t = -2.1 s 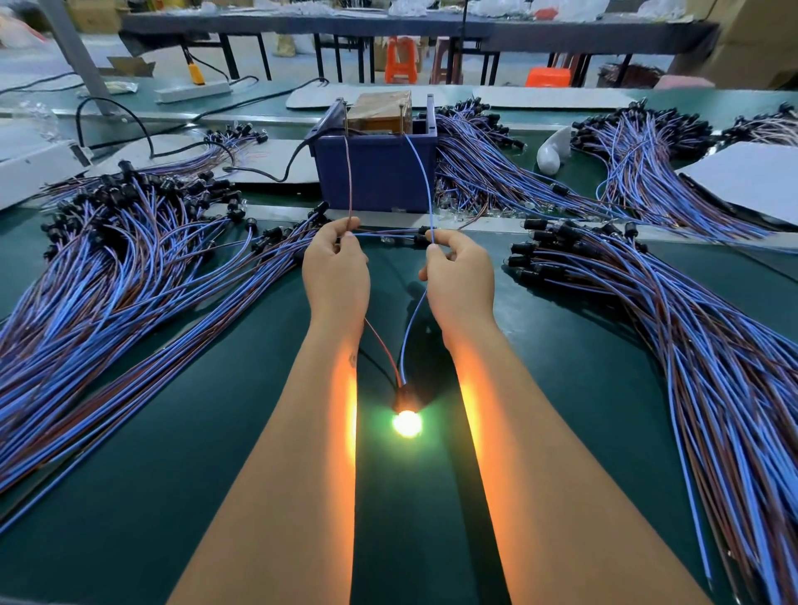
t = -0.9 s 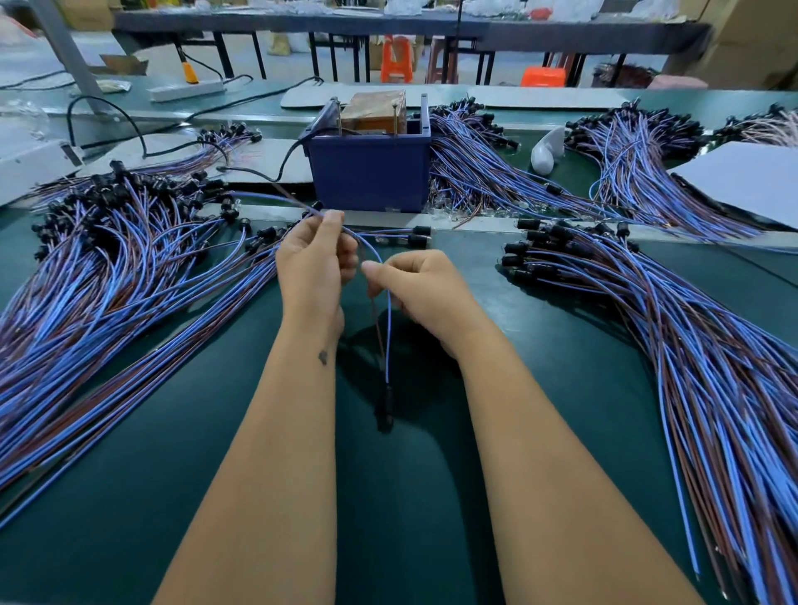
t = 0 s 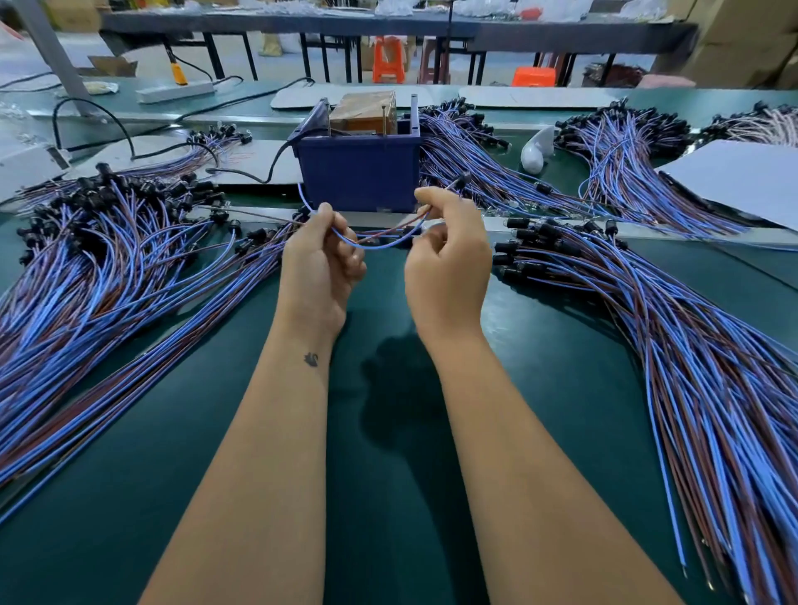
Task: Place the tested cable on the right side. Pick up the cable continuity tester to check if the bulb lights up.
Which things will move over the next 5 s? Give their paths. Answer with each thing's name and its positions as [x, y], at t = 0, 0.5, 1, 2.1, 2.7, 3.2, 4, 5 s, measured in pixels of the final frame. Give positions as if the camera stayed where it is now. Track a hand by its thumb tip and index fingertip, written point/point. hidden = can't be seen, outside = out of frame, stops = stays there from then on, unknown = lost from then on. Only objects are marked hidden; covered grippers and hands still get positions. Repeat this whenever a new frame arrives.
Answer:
blue and brown cable with bulb socket: [380, 241] [519, 298] [651, 341] hidden hidden hidden hidden hidden
blue and brown cable with bulb socket: [354, 231] [354, 231] [354, 231] [330, 230] [356, 261] [416, 298] [356, 327] [349, 326]
left hand: [328, 209]/[341, 229] [518, 309]/[530, 308] [488, 310]/[511, 308] [360, 254]/[376, 249] [307, 227]/[328, 217] [435, 267]/[439, 298] [325, 237]/[348, 231] [320, 248]/[336, 250]
right hand: [431, 238]/[413, 201] [538, 249]/[525, 222] [624, 258]/[608, 230] [411, 234]/[415, 231] [401, 309]/[413, 318] [421, 248]/[405, 253] [455, 233]/[430, 236] [453, 226]/[434, 217]

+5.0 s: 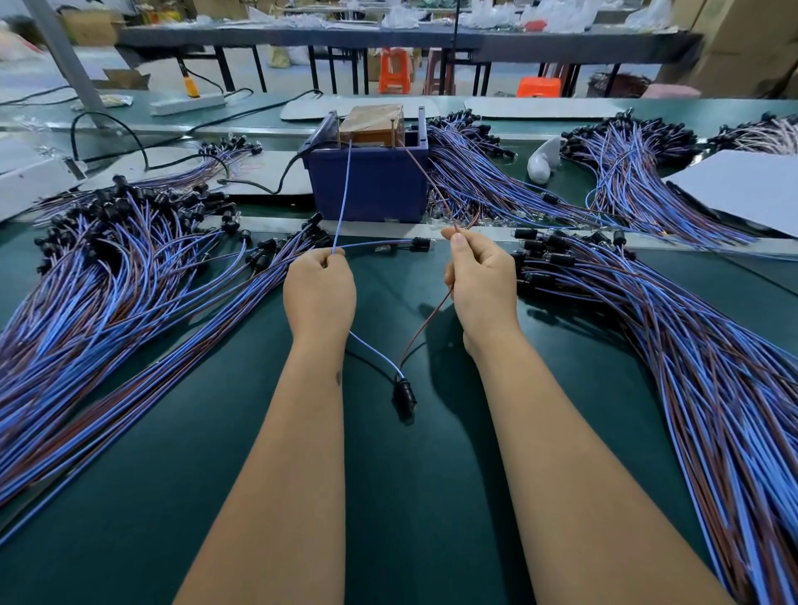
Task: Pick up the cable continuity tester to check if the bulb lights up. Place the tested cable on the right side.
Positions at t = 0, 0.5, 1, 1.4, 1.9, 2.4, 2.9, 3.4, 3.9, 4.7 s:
blue and brown cable with bulb socket: [358, 338] [353, 336] [349, 334] [348, 332] [345, 331] [347, 327] [401, 297] [373, 230] [476, 287] [692, 353]
left hand: [329, 259]/[344, 261] [323, 260]/[336, 260] [314, 265]/[336, 257] [310, 266]/[333, 248] [306, 268]/[324, 250] [316, 262]/[340, 249] [396, 251]/[415, 256] [314, 233]/[325, 236] [446, 255]/[468, 265] [535, 342]/[575, 346]
right hand: [461, 237]/[441, 229] [456, 238]/[439, 229] [453, 242]/[435, 233] [449, 242]/[432, 233] [439, 242]/[422, 232] [441, 241]/[423, 234] [408, 260]/[400, 280] [406, 248]/[407, 270] [500, 240]/[477, 220] [642, 253]/[606, 233]

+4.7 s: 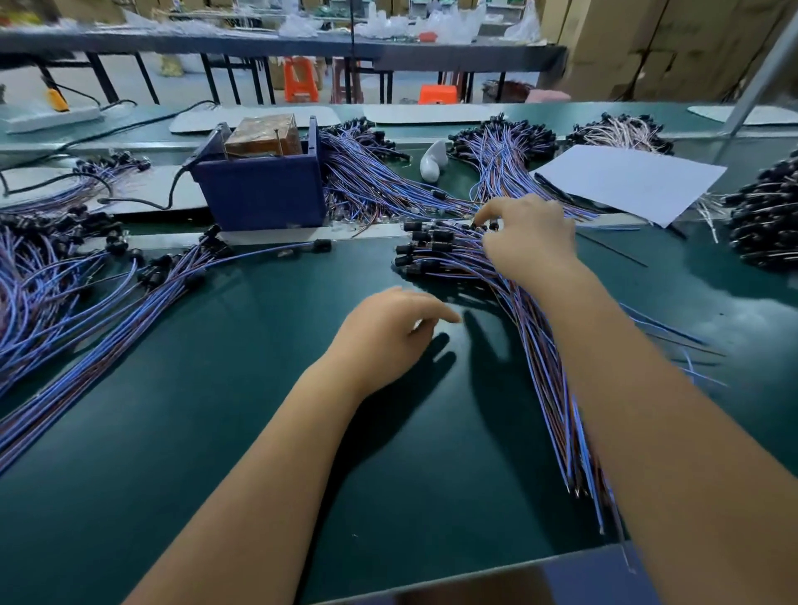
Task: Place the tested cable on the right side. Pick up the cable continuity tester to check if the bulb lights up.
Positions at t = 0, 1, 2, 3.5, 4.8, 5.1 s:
blue and brown cable with bulb socket: [237, 257] [205, 254] [250, 285] [277, 332] [271, 332] [269, 332]
left hand: [424, 318]/[455, 316] [213, 289]/[201, 267] [224, 247]/[256, 239] [247, 256]/[272, 257] [242, 257]/[261, 252] [235, 256]/[254, 252]
right hand: [499, 233]/[474, 219] [283, 259]/[278, 241] [288, 308]/[283, 313] [318, 252]/[302, 255] [321, 251]/[311, 249] [321, 252]/[310, 249]

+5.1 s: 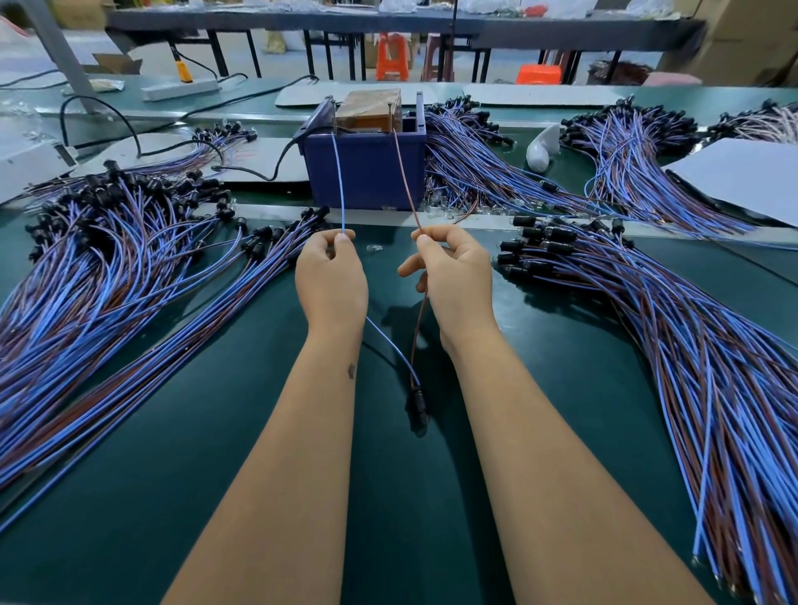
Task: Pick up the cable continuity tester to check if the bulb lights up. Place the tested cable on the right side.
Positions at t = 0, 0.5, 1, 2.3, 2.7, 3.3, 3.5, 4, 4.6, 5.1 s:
blue and brown cable with bulb socket: [375, 326] [371, 323] [368, 322] [390, 291] [361, 250] [492, 267] [624, 326] [620, 353] hidden hidden
blue and brown cable with bulb socket: hidden hidden hidden hidden hidden hidden hidden hidden [240, 309] [243, 287]
left hand: [336, 235]/[355, 233] [333, 235]/[354, 232] [329, 237]/[350, 233] [379, 228]/[399, 229] [325, 215]/[333, 226] [515, 249]/[519, 249] [587, 342]/[633, 328] [402, 256]/[413, 238] [313, 277]/[300, 252] [309, 232]/[311, 215]
right hand: [423, 240]/[412, 235] [421, 240]/[410, 235] [419, 243]/[408, 238] [389, 246]/[384, 251] [371, 260]/[377, 293] [591, 166]/[558, 176] [636, 225]/[604, 213] [569, 225]/[567, 212] [392, 274]/[385, 270] [404, 261]/[386, 265]

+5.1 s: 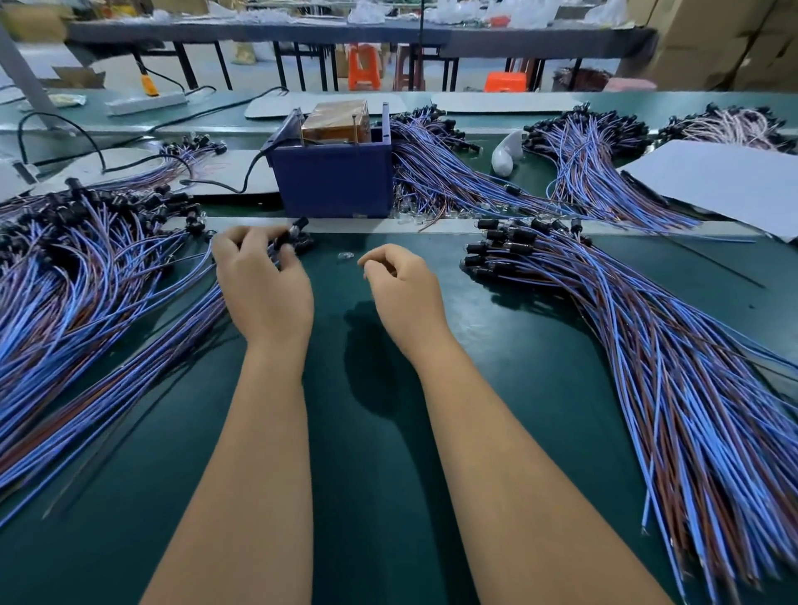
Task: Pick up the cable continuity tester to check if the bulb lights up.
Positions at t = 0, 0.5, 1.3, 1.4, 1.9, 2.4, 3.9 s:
blue and brown cable with bulb socket: [214, 299] [273, 300] [345, 221] [352, 242] [376, 289] [373, 292] [385, 292]
left hand: [279, 243]/[280, 226] [376, 225]/[415, 248] [356, 228]/[366, 255] [333, 226]/[357, 242] [361, 253]/[376, 262] [351, 249]/[366, 252] [283, 241]/[292, 241]
right hand: [373, 267]/[357, 272] [390, 230]/[360, 242] [385, 246]/[379, 243] [370, 263]/[365, 264] [358, 269]/[354, 291] [361, 267]/[352, 274] [391, 247]/[378, 256]

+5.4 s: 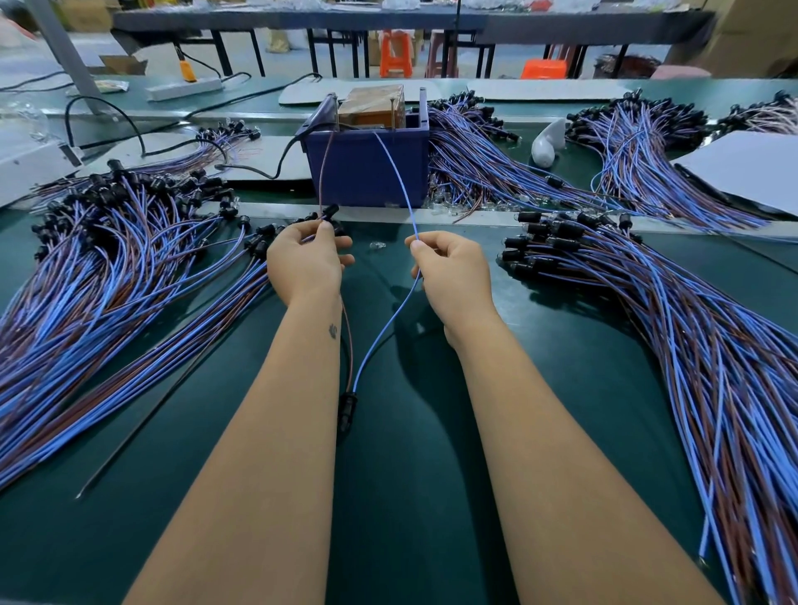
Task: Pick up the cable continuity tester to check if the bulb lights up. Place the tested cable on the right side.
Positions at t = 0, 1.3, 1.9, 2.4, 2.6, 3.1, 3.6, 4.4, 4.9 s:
blue and brown cable with bulb socket: [413, 289] [420, 288] [408, 302] [408, 302] [409, 302] [384, 308] [437, 296] [625, 297] [651, 316]
left hand: [319, 225]/[328, 225] [329, 224]/[335, 225] [332, 225]/[337, 223] [333, 224]/[338, 224] [333, 223]/[338, 224] [397, 221]/[404, 228] [414, 220]/[425, 231] [577, 335]/[613, 296] [427, 253]/[456, 238]
right hand: [417, 241]/[405, 243] [435, 231]/[423, 231] [416, 235]/[404, 233] [414, 234]/[401, 231] [414, 234]/[402, 230] [388, 265]/[383, 279] [432, 254]/[426, 270] [632, 190]/[596, 195] [548, 238]/[549, 194]

